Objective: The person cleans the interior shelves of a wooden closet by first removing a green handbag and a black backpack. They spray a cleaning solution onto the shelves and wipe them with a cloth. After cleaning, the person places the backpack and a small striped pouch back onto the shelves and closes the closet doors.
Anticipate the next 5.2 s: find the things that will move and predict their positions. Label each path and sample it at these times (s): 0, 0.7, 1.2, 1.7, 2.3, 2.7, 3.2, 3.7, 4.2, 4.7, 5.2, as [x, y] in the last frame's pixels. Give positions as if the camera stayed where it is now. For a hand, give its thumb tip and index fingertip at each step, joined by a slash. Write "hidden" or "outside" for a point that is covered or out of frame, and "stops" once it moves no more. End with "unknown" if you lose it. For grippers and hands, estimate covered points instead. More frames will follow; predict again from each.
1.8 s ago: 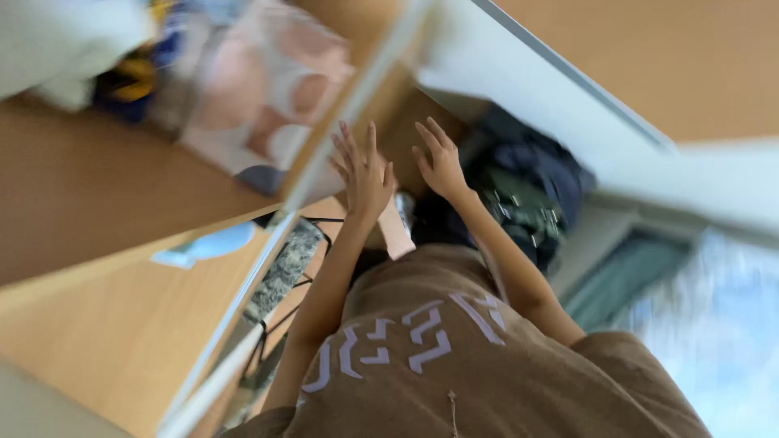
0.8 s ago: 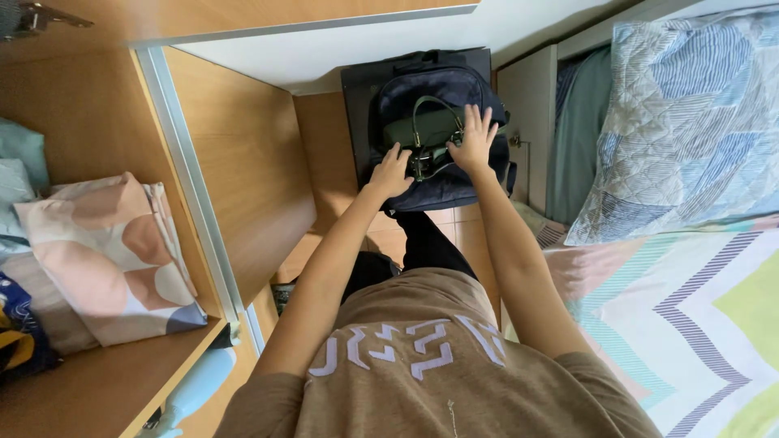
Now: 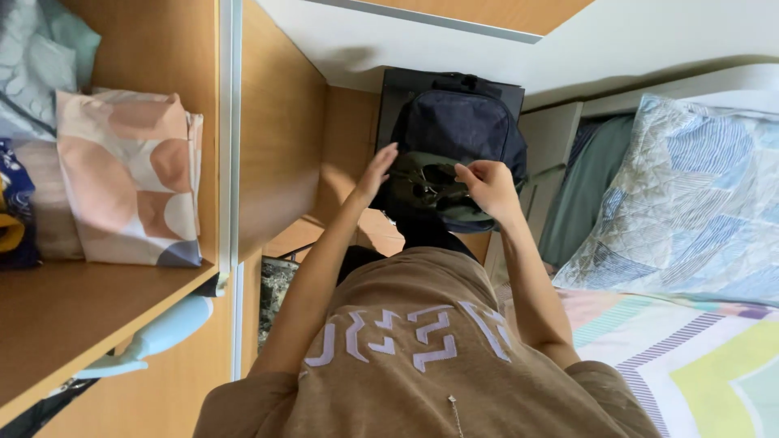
green handbag: [431, 183] [287, 258] [432, 108] [330, 219] [328, 178] outside outside outside outside outside outside
left hand: [391, 152]/[395, 143] [414, 212]/[436, 216] [339, 217]/[339, 231] [275, 147]/[293, 144] [304, 142]/[274, 140] [302, 56]/[326, 53] outside outside outside outside outside
right hand: [459, 166]/[463, 177] [395, 191]/[363, 171] [499, 85]/[463, 66] [436, 110]/[426, 120] [343, 100]/[352, 94] outside outside unknown

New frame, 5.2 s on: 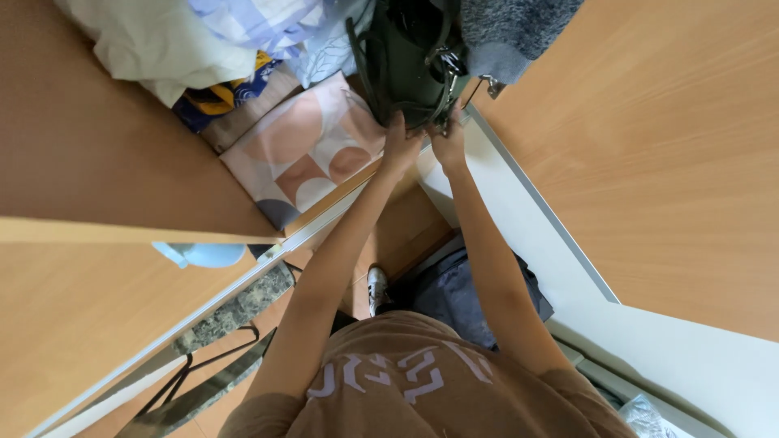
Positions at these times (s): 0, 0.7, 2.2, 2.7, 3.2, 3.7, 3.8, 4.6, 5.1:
green handbag: [410, 67] [447, 63] [447, 63] [447, 63] [447, 63] [447, 63] [447, 63] [447, 63] hidden
light blue spray bottle: [201, 254] [201, 254] [201, 254] [201, 254] [211, 166] [94, 232] [90, 228] [107, 277] [102, 319]
black, yellow and purple cleaning cloth: [262, 252] [262, 252] [262, 252] [262, 252] [262, 252] [262, 252] [262, 252] [310, 134] [248, 167]
left hand: [424, 129]/[409, 107] [421, 202]/[421, 192] [417, 312]/[416, 307] [320, 331]/[322, 309] [89, 361]/[98, 341] [38, 281]/outside [30, 272]/outside outside outside
right hand: [427, 126]/[453, 95] [419, 196]/[437, 177] [480, 329]/[490, 327] [329, 265]/[331, 249] [137, 186]/[158, 167] [17, 284]/[16, 253] [90, 238]/[85, 208] [209, 175]/[208, 151] [133, 205]/[129, 184]

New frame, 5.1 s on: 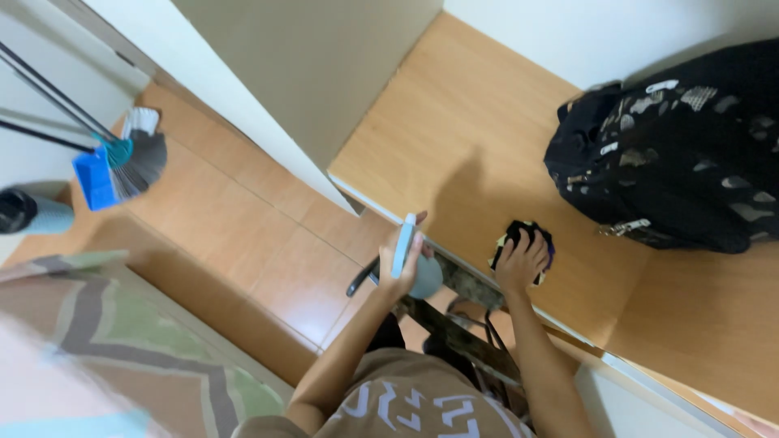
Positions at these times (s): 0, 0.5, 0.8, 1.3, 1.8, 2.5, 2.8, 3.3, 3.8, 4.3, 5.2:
light blue spray bottle: [414, 258] [420, 232] [407, 214] [371, 221] [339, 241] [348, 237] [344, 243] [330, 236] [329, 235] [327, 233] [312, 238]
black, yellow and purple cleaning cloth: [523, 251] [533, 260] [535, 259] [534, 263] [535, 261] [557, 279] [553, 255] [420, 209] [574, 240] [451, 210] [390, 188]
left hand: [419, 234]/[422, 217] [437, 196]/[431, 189] [425, 182]/[418, 178] [385, 197]/[381, 189] [369, 231]/[367, 225] [382, 242]/[384, 229] [373, 242]/[373, 228] [351, 230]/[347, 211] [353, 232]/[351, 211] [350, 234]/[347, 210] [335, 235]/[328, 211]
right hand: [509, 239]/[522, 229] [523, 244]/[537, 236] [525, 243]/[540, 235] [525, 246]/[540, 239] [525, 246]/[539, 239] [552, 265]/[567, 258] [547, 241]/[565, 233] [398, 210]/[405, 186] [561, 213]/[587, 218] [423, 210]/[436, 185] [367, 195]/[365, 171]

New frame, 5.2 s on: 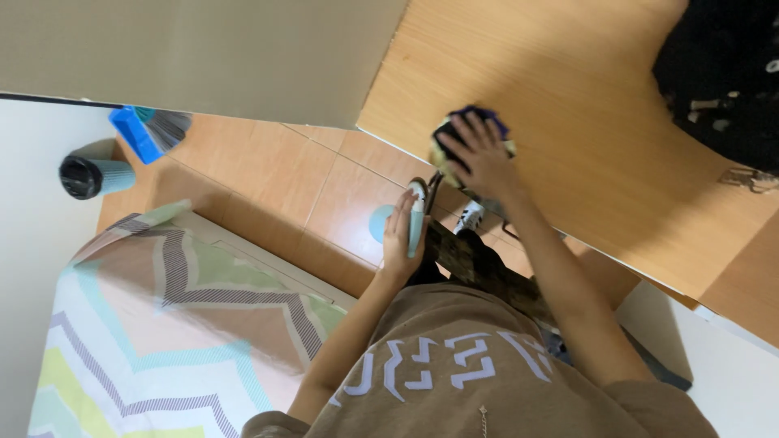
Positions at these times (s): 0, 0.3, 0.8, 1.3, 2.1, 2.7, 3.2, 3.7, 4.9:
light blue spray bottle: [399, 224] [402, 223] [403, 217] [405, 203] [398, 186] [393, 177] [410, 185] [410, 184] [407, 206]
black, yellow and purple cleaning cloth: [471, 144] [485, 61] [410, 126] [415, 81] outside outside [437, 40] [600, 65] [560, 179]
left hand: [425, 218]/[414, 194] [428, 219]/[417, 193] [430, 218]/[422, 190] [429, 203]/[421, 176] [419, 184]/[411, 163] [415, 174]/[409, 152] [429, 181]/[424, 156] [433, 183]/[431, 158] [428, 204]/[426, 179]
right hand: [447, 159]/[442, 131] [451, 72]/[459, 36] [394, 145]/[381, 121] [397, 92]/[389, 62] outside outside [413, 57]/[412, 19] [566, 59]/[583, 29] [534, 171]/[555, 150]

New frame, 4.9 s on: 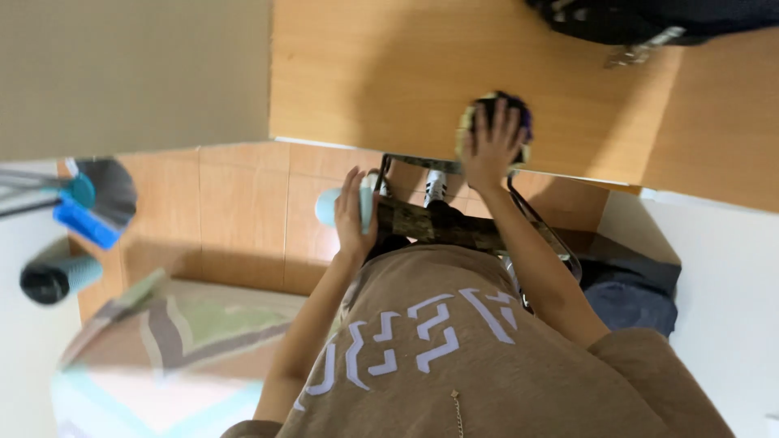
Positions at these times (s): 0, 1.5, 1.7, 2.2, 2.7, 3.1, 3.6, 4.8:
light blue spray bottle: [347, 206] [337, 207] [332, 212] [339, 223] [356, 216] [348, 221] [340, 219] [320, 189]
black, yellow and purple cleaning cloth: [495, 131] [451, 120] [370, 117] [428, 147] [531, 158] [494, 135] [318, 57] hidden
left hand: [368, 197]/[357, 173] [367, 204]/[355, 171] [365, 205]/[350, 175] [367, 205]/[350, 180] [394, 187]/[378, 167] [380, 209]/[366, 182] [369, 213]/[352, 182] [345, 190]/[328, 159]
right hand: [468, 131]/[482, 105] [439, 131]/[447, 99] [367, 133]/[362, 100] [421, 149]/[423, 118] [514, 147]/[527, 117] [474, 132]/[489, 100] [318, 79]/[302, 52] unknown

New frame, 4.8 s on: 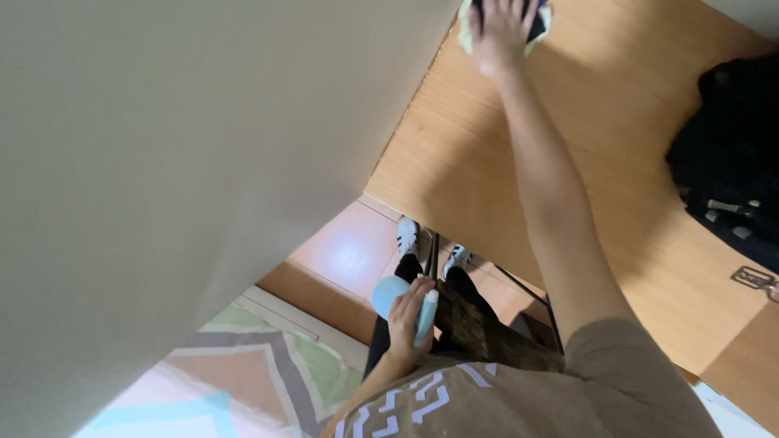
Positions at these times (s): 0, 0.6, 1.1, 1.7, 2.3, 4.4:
light blue spray bottle: [405, 305] [386, 317] [392, 315] [540, 233] [562, 214] outside
black, yellow and purple cleaning cloth: hidden [520, 236] [633, 340] [601, 306] [646, 329] [646, 329]
black camouflage backpack: [730, 158] [730, 158] [730, 158] [730, 158] [730, 158] [742, 85]
left hand: [428, 316]/[429, 283] [424, 347]/[432, 320] [434, 347]/[440, 325] [626, 283]/[638, 254] [624, 262]/[653, 207] outside

